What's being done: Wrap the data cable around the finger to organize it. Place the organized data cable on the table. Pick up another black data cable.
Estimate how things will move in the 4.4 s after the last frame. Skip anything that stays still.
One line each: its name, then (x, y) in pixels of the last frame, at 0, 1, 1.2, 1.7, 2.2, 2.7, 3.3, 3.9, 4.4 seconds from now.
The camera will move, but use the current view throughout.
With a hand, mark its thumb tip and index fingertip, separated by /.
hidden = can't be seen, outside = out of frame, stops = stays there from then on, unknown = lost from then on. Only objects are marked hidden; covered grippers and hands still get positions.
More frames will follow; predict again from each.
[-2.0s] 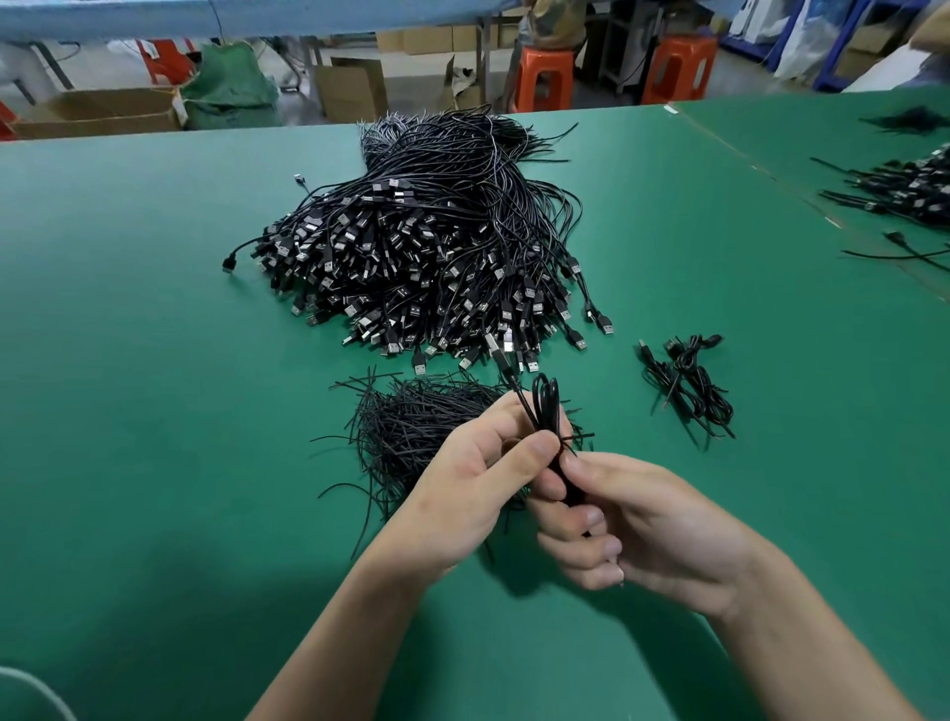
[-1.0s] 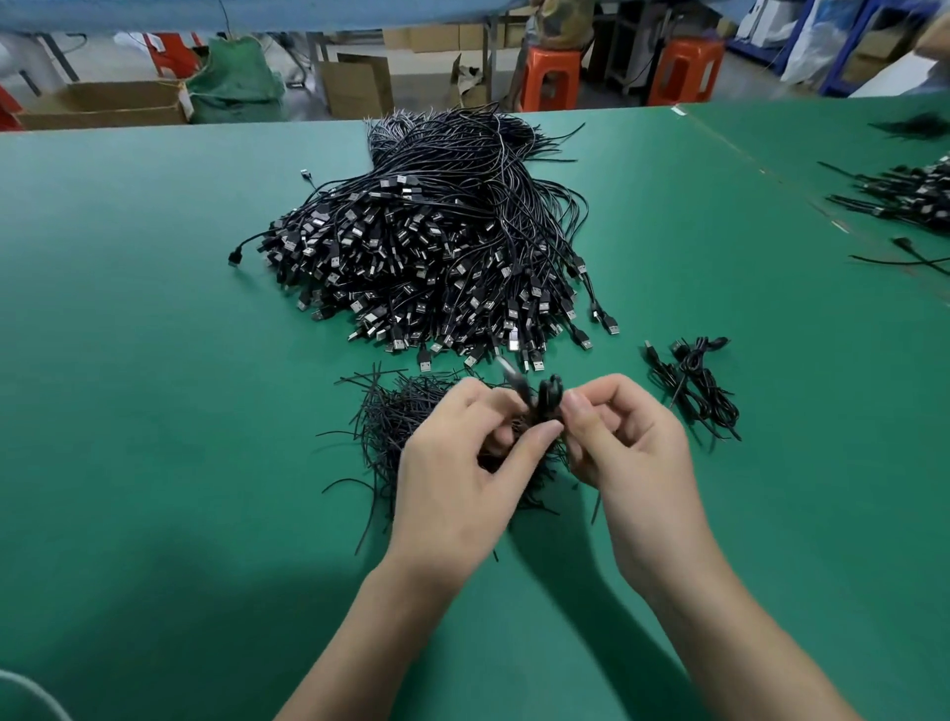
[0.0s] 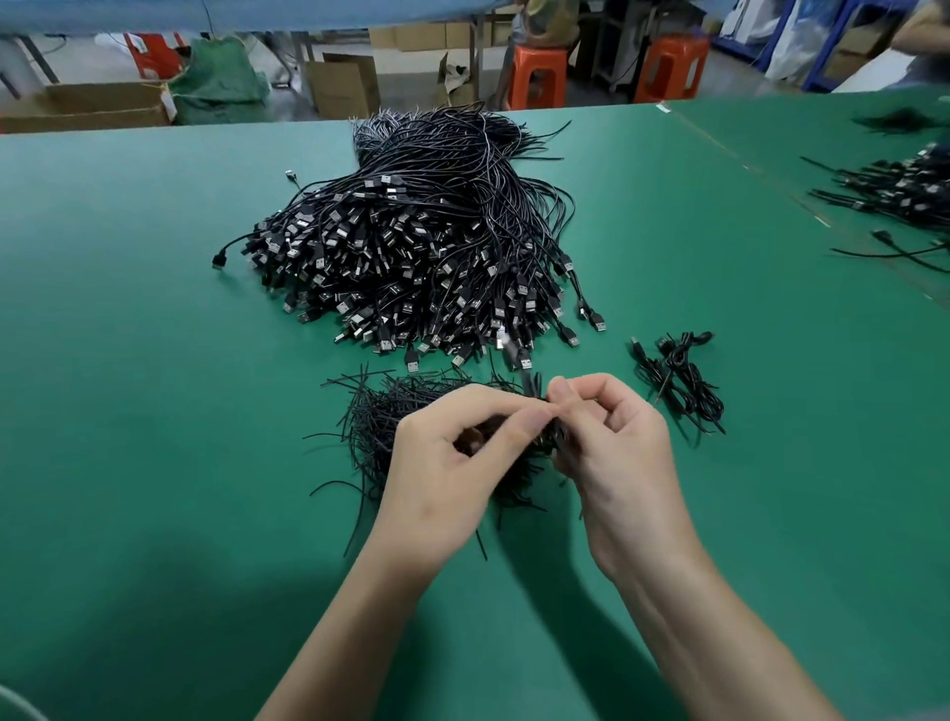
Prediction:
black USB data cable: (546, 422) (535, 418) (522, 392) (546, 407) (674, 343) (675, 351) stops
black USB data cable: hidden hidden hidden hidden hidden (514, 341) (546, 502) (598, 327) (625, 337)
left hand: (533, 410)/(552, 403) (535, 419)/(530, 413) (531, 421)/(504, 350) (511, 397)/(550, 390) (490, 328)/(460, 353) (508, 346)/(489, 364) (497, 363)/(532, 317) (548, 349)/(536, 382) (566, 413)/(555, 458)
right hand: (553, 377)/(560, 404) (538, 385)/(547, 411) (543, 381)/(553, 414) (552, 374)/(546, 392) (675, 348)/(680, 347) (579, 333)/(555, 355) (498, 336)/(527, 396) (563, 321)/(551, 386) (605, 296)/(557, 326)

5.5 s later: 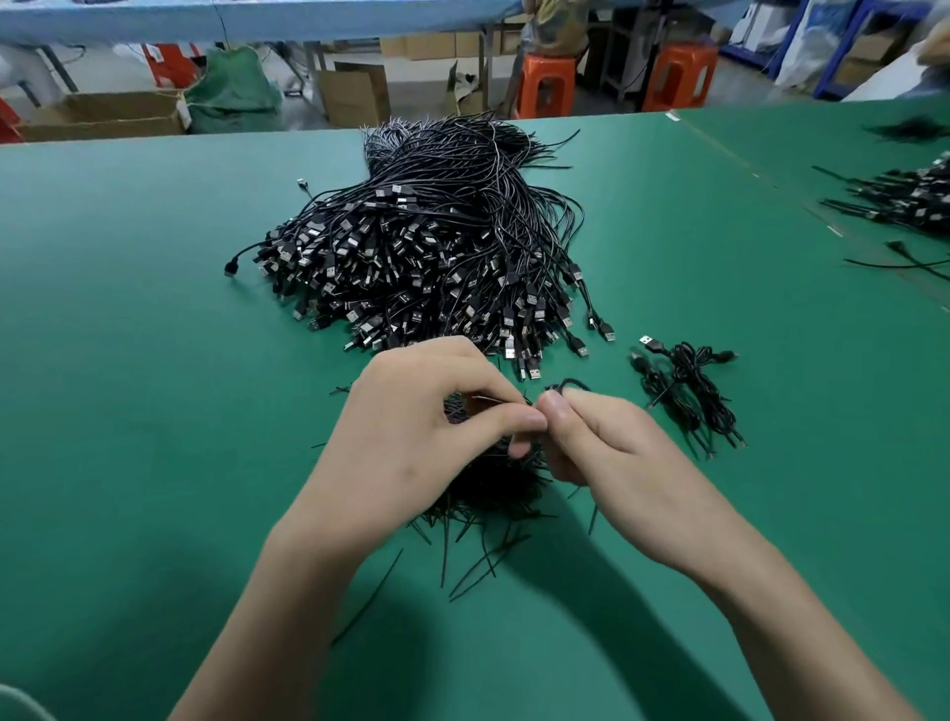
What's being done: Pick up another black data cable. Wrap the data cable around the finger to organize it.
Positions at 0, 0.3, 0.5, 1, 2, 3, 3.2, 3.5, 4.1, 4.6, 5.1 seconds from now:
black USB data cable: (561, 398) (556, 441) (556, 454) (532, 433) (533, 446) (575, 406) (576, 412) (578, 422) (581, 412) (558, 416) (523, 430)
black twist tie: hidden hidden hidden hidden hidden hidden hidden hidden hidden (392, 414) (510, 443)
left hand: (547, 412)/(530, 421) (537, 396)/(545, 380) (539, 412)/(561, 420) (527, 378)/(518, 398) (529, 414)/(502, 456) (551, 415)/(588, 437) (562, 419)/(595, 450) (558, 431)/(577, 480) (436, 455)/(419, 456) (390, 422)/(394, 420) (502, 446)/(522, 432)
right hand: (548, 385)/(532, 459) (540, 437)/(507, 476) (539, 441)/(503, 479) (530, 415)/(542, 445) (588, 437)/(538, 424) (561, 416)/(527, 401) (569, 408)/(535, 420) (571, 402)/(540, 433) (574, 400)/(567, 446) (552, 411)/(551, 461) (517, 428)/(522, 478)

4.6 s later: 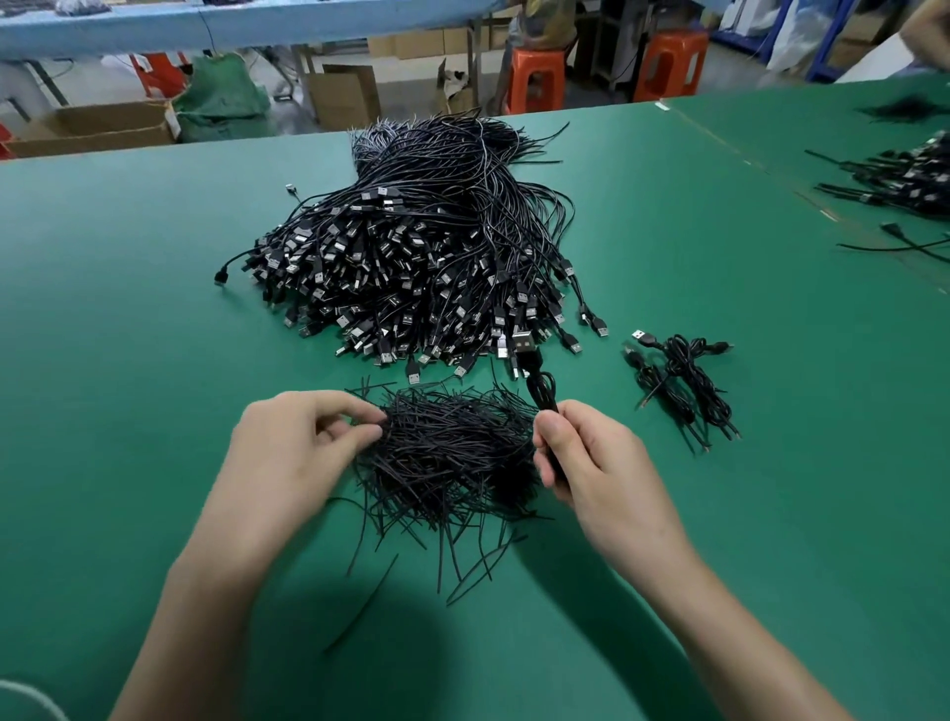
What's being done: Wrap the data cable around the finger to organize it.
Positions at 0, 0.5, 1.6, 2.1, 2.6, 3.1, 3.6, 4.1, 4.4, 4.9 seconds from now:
black USB data cable: (548, 416) (512, 432) (530, 455) (534, 463) (518, 467) (525, 482) (538, 441) (526, 429) (558, 431) (542, 409)
black twist tie: (382, 419) (500, 445) (543, 452) (545, 458) (531, 460) (527, 465) (544, 427) (542, 433) (545, 429) (550, 422)
left hand: (380, 428)/(384, 426) (491, 449)/(512, 433) (524, 447)/(539, 452) (536, 457)/(528, 478) (532, 447)/(534, 476) (533, 467)/(538, 492) (511, 444)/(532, 413) (533, 438)/(496, 361) (534, 431)/(549, 396) (545, 431)/(527, 368)
right hand: (541, 411)/(541, 462) (507, 430)/(513, 480) (526, 436)/(538, 510) (529, 468)/(547, 513) (521, 466)/(512, 514) (529, 455)/(541, 455) (540, 412)/(543, 430) (550, 403)/(552, 420) (549, 404)/(556, 413) (555, 393)/(557, 409)

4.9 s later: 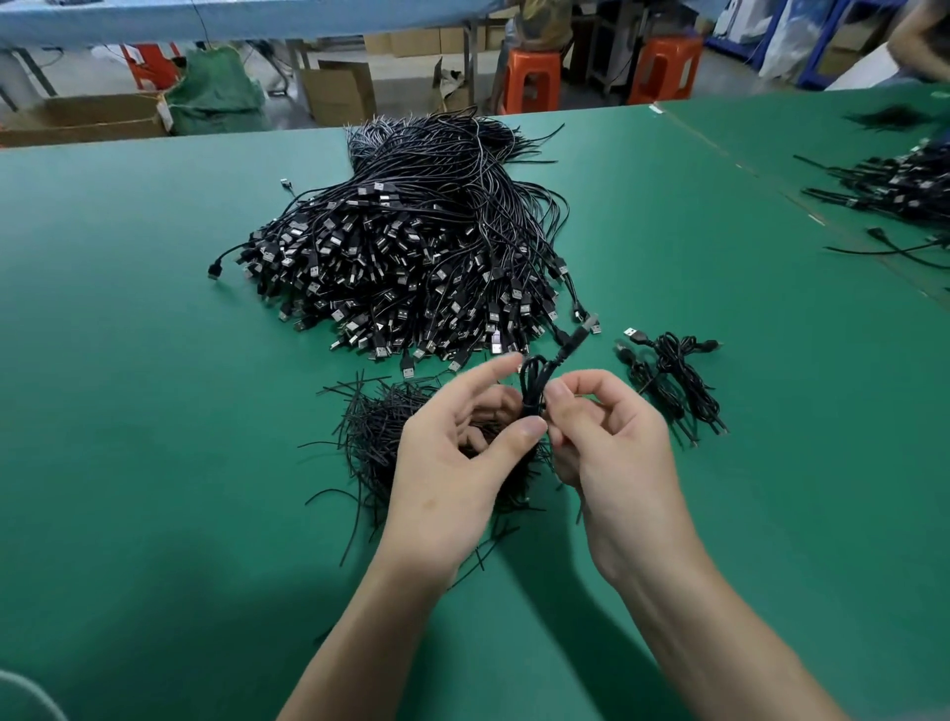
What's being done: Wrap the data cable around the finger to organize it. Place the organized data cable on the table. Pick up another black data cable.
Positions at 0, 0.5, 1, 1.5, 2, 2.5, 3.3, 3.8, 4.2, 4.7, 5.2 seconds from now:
black USB data cable: (536, 398) (531, 406) (503, 425) (557, 436) (615, 378) (688, 360) stops
black USB data cable: hidden hidden hidden hidden hidden hidden (555, 372) (572, 580) (643, 394) (586, 429) (590, 415)
left hand: (539, 423)/(521, 360) (512, 410)/(526, 404) (502, 434)/(478, 377) (499, 416)/(553, 403) (487, 342)/(497, 330) (444, 325)/(425, 331) (555, 446)/(509, 448) (516, 384)/(543, 366) (576, 435)/(580, 426) (540, 336)/(550, 355) (535, 330)/(527, 352)
right hand: (549, 385)/(551, 401) (541, 401)/(542, 401) (521, 402)/(525, 416) (538, 431)/(537, 419) (606, 371)/(610, 352) (589, 385)/(601, 356) (547, 334)/(500, 357) (508, 397)/(536, 463) (639, 303)/(570, 307) (563, 361)/(503, 422) (572, 336)/(524, 447)

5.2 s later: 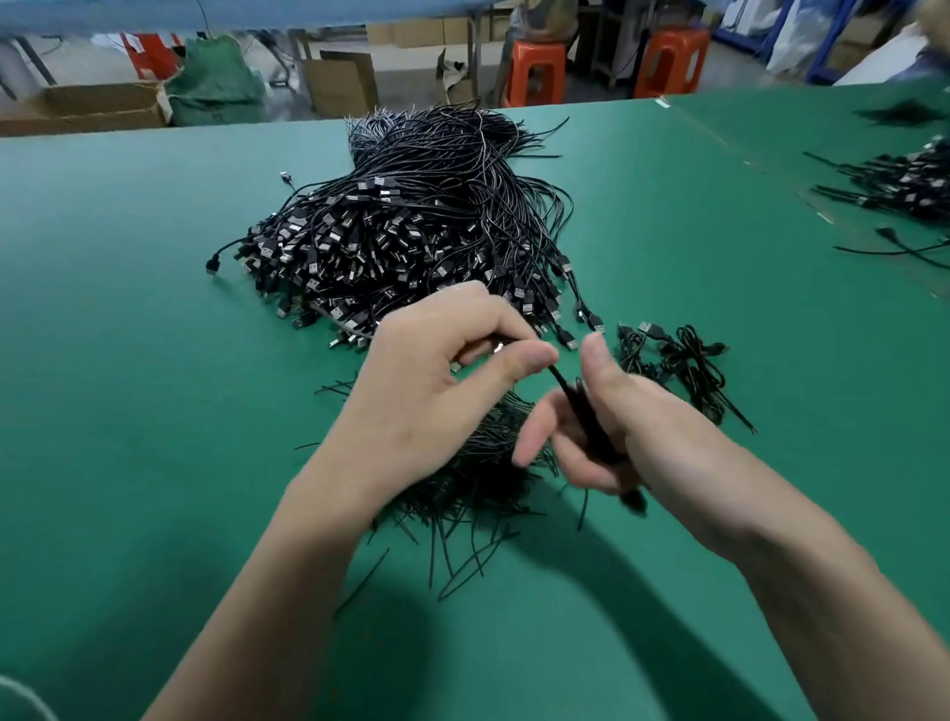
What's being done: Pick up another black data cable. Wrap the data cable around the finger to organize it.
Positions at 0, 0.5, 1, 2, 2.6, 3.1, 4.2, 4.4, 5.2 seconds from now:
black USB data cable: (594, 424) (595, 362) (553, 446) (546, 460) (514, 441) (510, 432) (534, 445) (539, 441) (559, 423)
left hand: (538, 335)/(529, 357) (559, 412)/(550, 434) (537, 441)/(536, 349) (520, 416)/(522, 425) (507, 389)/(516, 397) (494, 390)/(521, 408) (527, 420)/(530, 433) (533, 425)/(502, 501) (544, 421)/(557, 478)
right hand: (576, 342)/(525, 456) (557, 369)/(553, 409) (533, 463)/(533, 519) (518, 427)/(517, 452) (509, 443)/(490, 472) (504, 440)/(505, 469) (563, 443)/(540, 451) (588, 446)/(513, 431) (548, 423)/(504, 428)

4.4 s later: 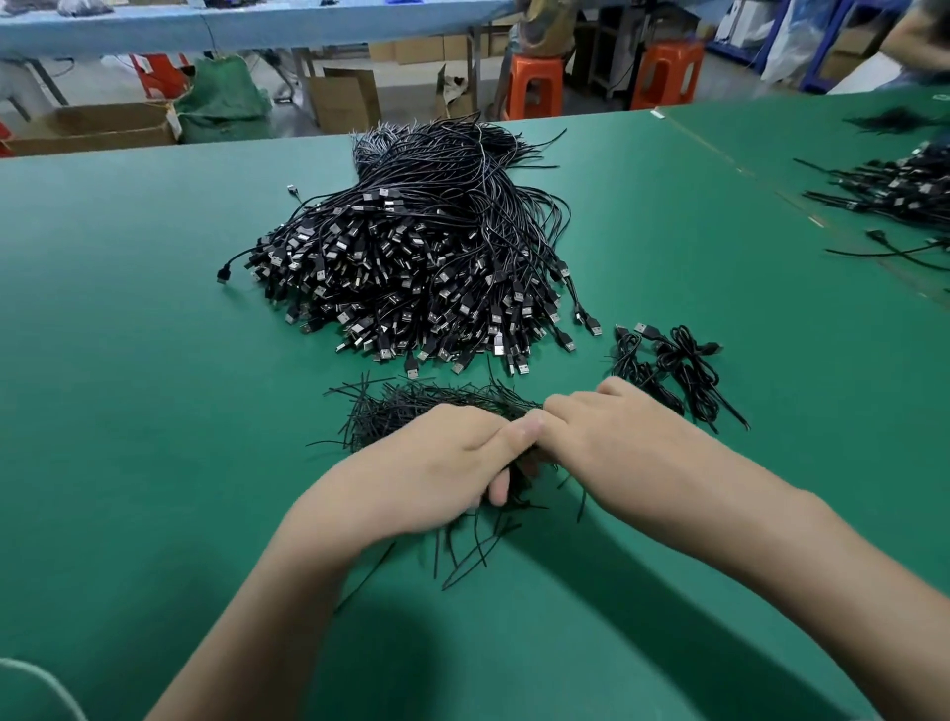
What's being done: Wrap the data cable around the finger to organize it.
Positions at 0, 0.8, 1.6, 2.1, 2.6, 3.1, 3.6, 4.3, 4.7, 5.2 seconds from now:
black USB data cable: (539, 431) (558, 415) (563, 407) (556, 409) (525, 405) (534, 412) (528, 427) (544, 448) (537, 444) (523, 427)
black twist tie: hidden hidden hidden (454, 440) (509, 413) (521, 418) (528, 446) (562, 475) (547, 443) (526, 437)
left hand: (534, 416)/(505, 490) (543, 414)/(557, 467) (479, 479)/(467, 477) (444, 430)/(448, 442) (493, 414)/(508, 401) (506, 417)/(529, 411) (541, 446)/(534, 424) (558, 450)/(563, 467) (526, 424)/(548, 426) (519, 414)/(553, 430)
right hand: (585, 433)/(515, 424) (547, 415)/(506, 421) (560, 393)/(550, 437) (546, 397)/(540, 446) (517, 394)/(532, 440) (529, 395)/(526, 450) (519, 413)/(534, 467) (533, 425)/(552, 499) (539, 452)/(516, 477) (525, 434)/(535, 484)

